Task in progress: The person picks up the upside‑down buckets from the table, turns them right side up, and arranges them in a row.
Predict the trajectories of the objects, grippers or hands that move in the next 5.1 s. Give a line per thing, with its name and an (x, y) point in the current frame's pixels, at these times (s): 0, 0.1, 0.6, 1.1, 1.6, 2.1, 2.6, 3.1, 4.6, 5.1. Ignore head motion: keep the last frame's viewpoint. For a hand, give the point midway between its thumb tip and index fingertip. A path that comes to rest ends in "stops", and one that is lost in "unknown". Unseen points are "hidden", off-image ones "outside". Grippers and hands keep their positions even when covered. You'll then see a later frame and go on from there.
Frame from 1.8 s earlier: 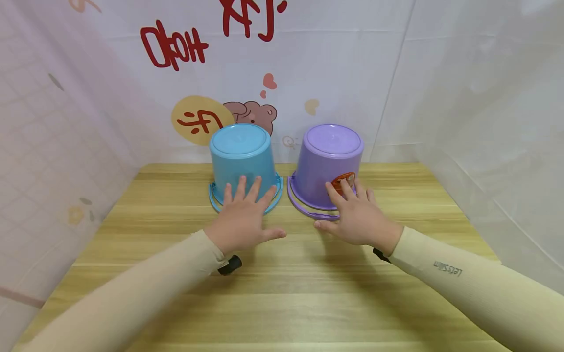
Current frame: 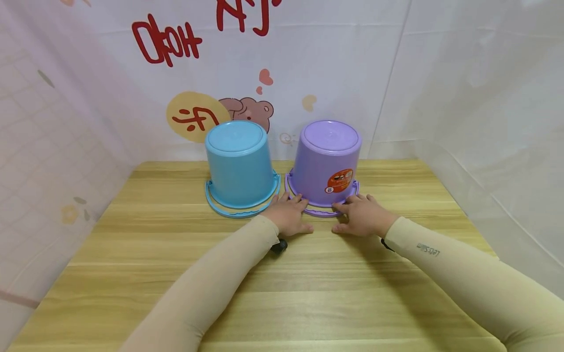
purple plastic bucket: (325, 163) (325, 163) (325, 163) (323, 165) (323, 165) (322, 166) (323, 161) (321, 161) (317, 152) (316, 150)
right hand: (334, 218) (335, 218) (334, 218) (333, 216) (334, 216) (333, 217) (335, 211) (336, 210) (336, 191) (333, 179)

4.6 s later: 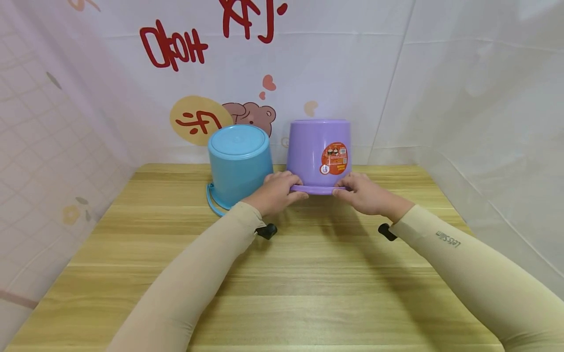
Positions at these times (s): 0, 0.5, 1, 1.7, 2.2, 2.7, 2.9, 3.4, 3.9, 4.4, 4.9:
purple plastic bucket: (319, 156) (318, 155) (317, 148) (316, 151) (324, 180) (323, 183) (322, 182) (319, 180) (314, 181) (314, 180) (321, 173)
left hand: (306, 195) (305, 190) (305, 177) (302, 165) (302, 156) (317, 158) (316, 160) (310, 161) (308, 154) (307, 146) (297, 146)
right hand: (337, 195) (334, 183) (336, 167) (336, 153) (334, 147) (335, 150) (335, 150) (332, 149) (327, 150) (331, 146) (342, 131)

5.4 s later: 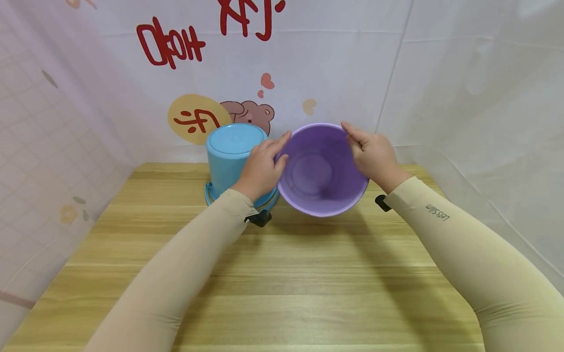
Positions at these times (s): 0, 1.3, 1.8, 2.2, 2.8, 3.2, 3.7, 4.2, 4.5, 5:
purple plastic bucket: (321, 170) (322, 162) (324, 161) (323, 158) (324, 158) (323, 158) (319, 158) stops
left hand: (290, 143) (291, 137) (291, 148) (289, 150) (295, 154) (296, 156) (299, 153) (301, 149) stops
right hand: (344, 128) (355, 148) (357, 148) (358, 148) (355, 160) (353, 155) (349, 150) (348, 153) (342, 152) (343, 150)

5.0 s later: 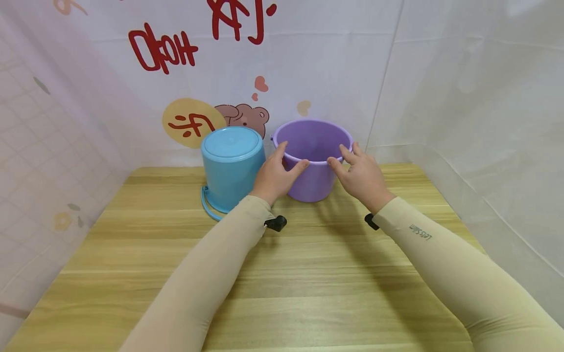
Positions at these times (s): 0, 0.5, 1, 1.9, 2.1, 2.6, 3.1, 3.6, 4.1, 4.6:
left hand: (298, 150) (298, 149) (298, 148) (299, 146) (294, 149) (260, 203) (214, 217) stops

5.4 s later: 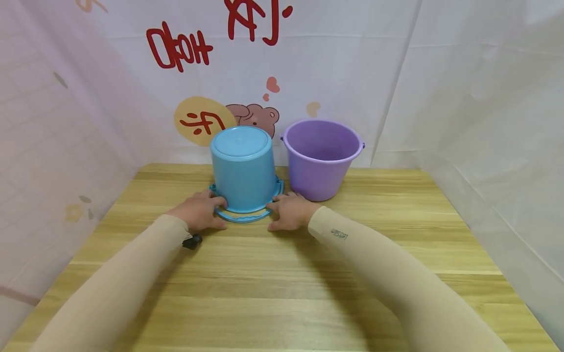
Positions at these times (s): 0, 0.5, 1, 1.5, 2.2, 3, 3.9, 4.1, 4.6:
blue plastic bucket: (244, 170) (245, 170) (245, 163) (242, 159) (241, 155) (241, 151) (242, 155) (242, 158) (244, 179)
left hand: (226, 218) (227, 216) (225, 203) (224, 197) (223, 190) (219, 184) (218, 174) (217, 172) (217, 165)
right hand: (267, 217) (267, 217) (263, 208) (260, 193) (262, 191) (260, 184) (262, 173) (262, 170) (265, 162)

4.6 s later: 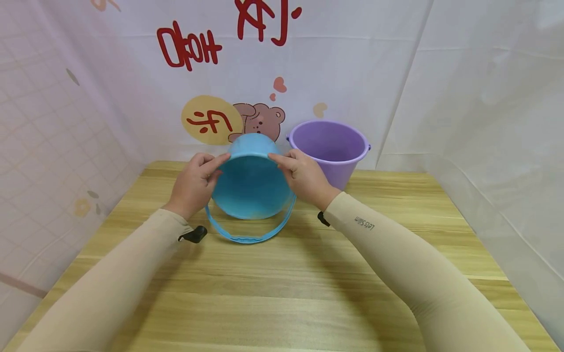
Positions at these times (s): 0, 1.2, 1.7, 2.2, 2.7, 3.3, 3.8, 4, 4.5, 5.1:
blue plastic bucket: (252, 178) (251, 178) (250, 178) (246, 176) (245, 175) (246, 167) stops
left hand: (226, 164) (220, 159) (217, 158) (211, 152) (209, 148) (209, 156) stops
right hand: (273, 162) (278, 158) (279, 156) (279, 162) (278, 156) (281, 151) (275, 160) (275, 161) (278, 159) (273, 168)

